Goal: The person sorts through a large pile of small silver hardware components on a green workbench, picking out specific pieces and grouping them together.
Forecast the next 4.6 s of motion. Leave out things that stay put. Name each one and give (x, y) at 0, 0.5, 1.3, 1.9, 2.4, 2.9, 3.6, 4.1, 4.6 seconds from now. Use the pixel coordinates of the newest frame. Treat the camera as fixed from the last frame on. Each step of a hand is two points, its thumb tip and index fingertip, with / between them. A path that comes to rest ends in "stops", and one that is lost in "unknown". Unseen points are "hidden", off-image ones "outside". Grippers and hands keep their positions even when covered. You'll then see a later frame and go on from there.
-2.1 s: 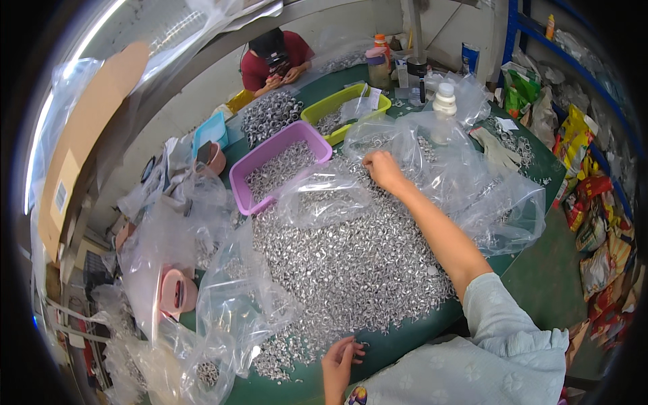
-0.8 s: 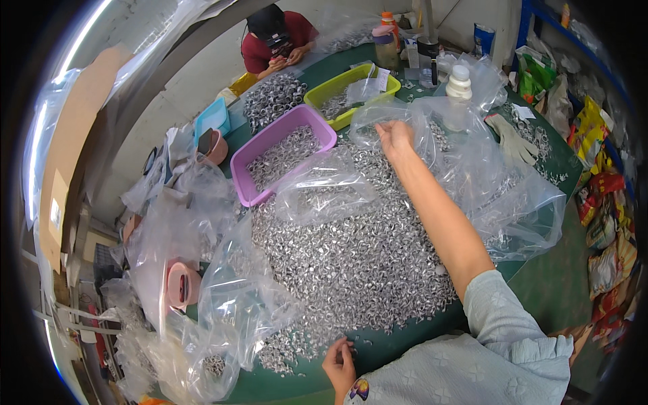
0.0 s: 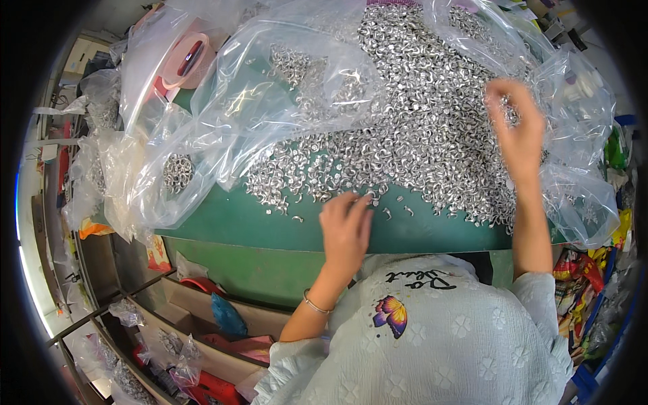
small curved silver metal piece: (409, 211) (408, 211) (385, 230) (391, 234) (391, 234) (391, 234) hidden hidden hidden
left hand: (365, 210)/(366, 197) (367, 226)/(365, 210) (385, 238)/(382, 221) (373, 226)/(369, 211) (381, 220)/(390, 195) (374, 237)/(388, 211) (360, 229)/(357, 222) (346, 217)/(340, 205) (351, 226)/(350, 221)
right hand: (487, 94)/(487, 83) (412, 214)/(414, 206) (392, 204)/(390, 195) (401, 213)/(402, 205) (411, 211)/(412, 198) (411, 217)/(409, 206) (367, 202)/(354, 191) (384, 206)/(382, 200) (390, 197)/(387, 190)

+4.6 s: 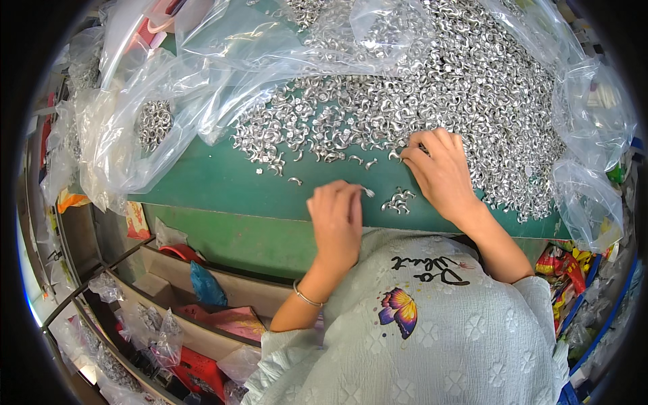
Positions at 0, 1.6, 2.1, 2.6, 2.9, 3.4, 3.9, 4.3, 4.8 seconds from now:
left hand: (355, 194)/(356, 187) (337, 180)/(337, 164) (361, 165)/(362, 150) (362, 178)/(365, 168) (385, 200)/(390, 189) (386, 200)/(401, 181) (384, 170)/(384, 154) (382, 177)/(387, 163) (367, 165)/(370, 149)
right hand: (404, 164)/(402, 155) (394, 168)/(388, 158) (384, 162)/(384, 152) (400, 164)/(398, 156) (407, 169)/(405, 164) (425, 166)/(421, 159) (412, 168)/(414, 165) (404, 155)/(401, 144) (408, 152)/(403, 138)

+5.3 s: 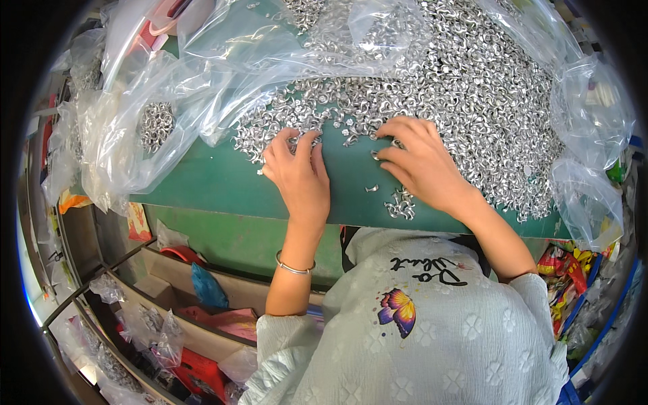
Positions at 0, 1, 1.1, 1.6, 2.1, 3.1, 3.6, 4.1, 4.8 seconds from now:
small bunch of curved silver metal pieces: hidden hidden hidden hidden hidden hidden (346, 180) (336, 187) (336, 189)
left hand: (318, 147)/(319, 132) (354, 168)/(352, 154) (359, 166)/(357, 154) (352, 178)/(349, 163) (355, 181)/(355, 163) (343, 192)/(345, 178) (345, 196)/(343, 181) (328, 195)/(326, 184) (319, 197)/(318, 186)
right hand: (387, 165)/(378, 148) (397, 161)/(390, 145) (387, 166)/(380, 149) (381, 167)/(377, 153) (381, 155)/(373, 138) (405, 131)/(404, 125) (359, 182)/(361, 176) (346, 156)/(348, 149) (345, 167)/(342, 161)

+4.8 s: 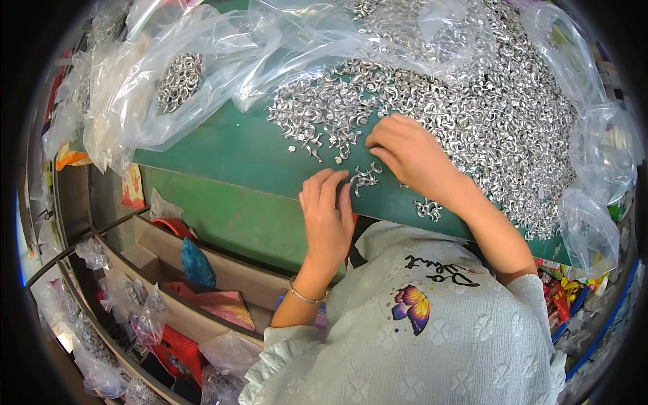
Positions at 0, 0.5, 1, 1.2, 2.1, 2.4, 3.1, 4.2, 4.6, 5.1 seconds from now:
left hand: (345, 185)/(346, 174) (322, 156)/(318, 143) (326, 146)/(325, 135) (328, 159)/(330, 148) (376, 187)/(372, 166) (375, 184)/(373, 159) (321, 158)/(317, 145) (338, 178)/(339, 164) (340, 152)/(338, 141) (329, 150)/(331, 144)
right hand: (377, 160)/(376, 152) (375, 155)/(377, 145) (365, 120)/(362, 112) (374, 116)/(375, 108) (419, 180)/(416, 173) (413, 189)/(411, 182) (352, 150)/(350, 137) (372, 141)/(368, 131) (384, 131)/(377, 123) (384, 128)/(379, 120)

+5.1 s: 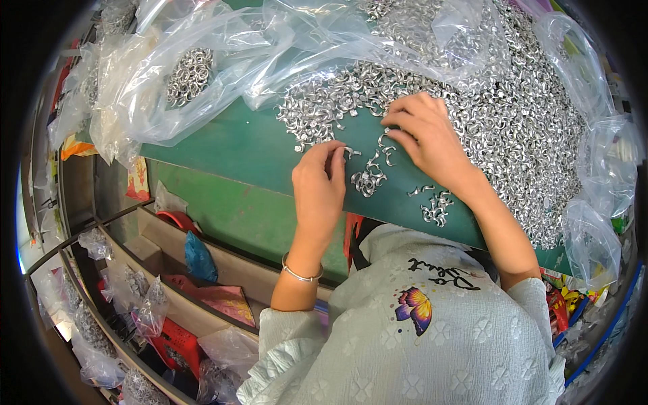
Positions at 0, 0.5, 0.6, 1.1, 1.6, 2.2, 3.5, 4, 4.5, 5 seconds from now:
left hand: (339, 150)/(341, 145) (347, 159)/(345, 147) (349, 157)/(346, 149) (397, 198)/(394, 189) (379, 190)/(366, 160) (372, 191)/(364, 163) (351, 178)/(358, 162) (356, 179)/(363, 160) (376, 185)/(393, 164) (331, 160)/(328, 142)
right hand: (395, 131)/(390, 123) (390, 142)/(389, 136) (385, 144)/(384, 138) (435, 154)/(435, 143) (402, 161)/(392, 142) (400, 169)/(403, 159) (393, 165)/(397, 159) (421, 156)/(420, 153) (420, 170)/(419, 164) (385, 155)/(378, 145)

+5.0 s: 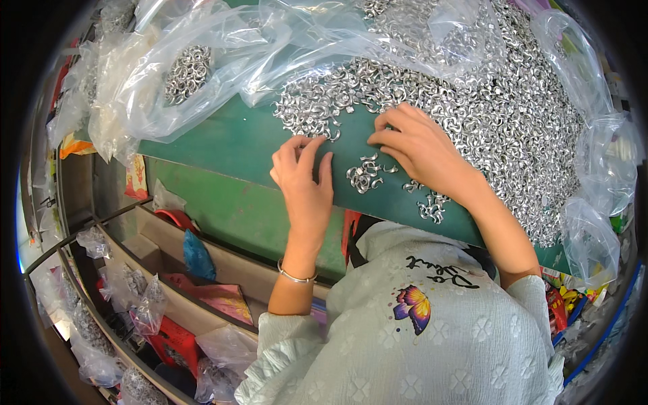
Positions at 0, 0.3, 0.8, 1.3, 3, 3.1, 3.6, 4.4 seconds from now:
small bunch of curved silver metal pieces: (364, 174) (364, 174) (364, 174) (364, 174) (364, 174) (364, 174) (380, 172) (361, 174)
left hand: (328, 156)/(325, 138) (336, 151)/(332, 137) (346, 169)/(346, 156) (340, 169)/(341, 155) (334, 152)/(334, 140) (334, 159)/(336, 143) (395, 188)/(399, 164) (302, 128)/(292, 114)
right hand: (383, 152)/(376, 141) (398, 154)/(395, 148) (407, 162)/(405, 154) (416, 181)/(411, 174) (347, 131)/(341, 122) (365, 135)/(363, 127) (432, 171)/(429, 163) (335, 107)/(323, 90)

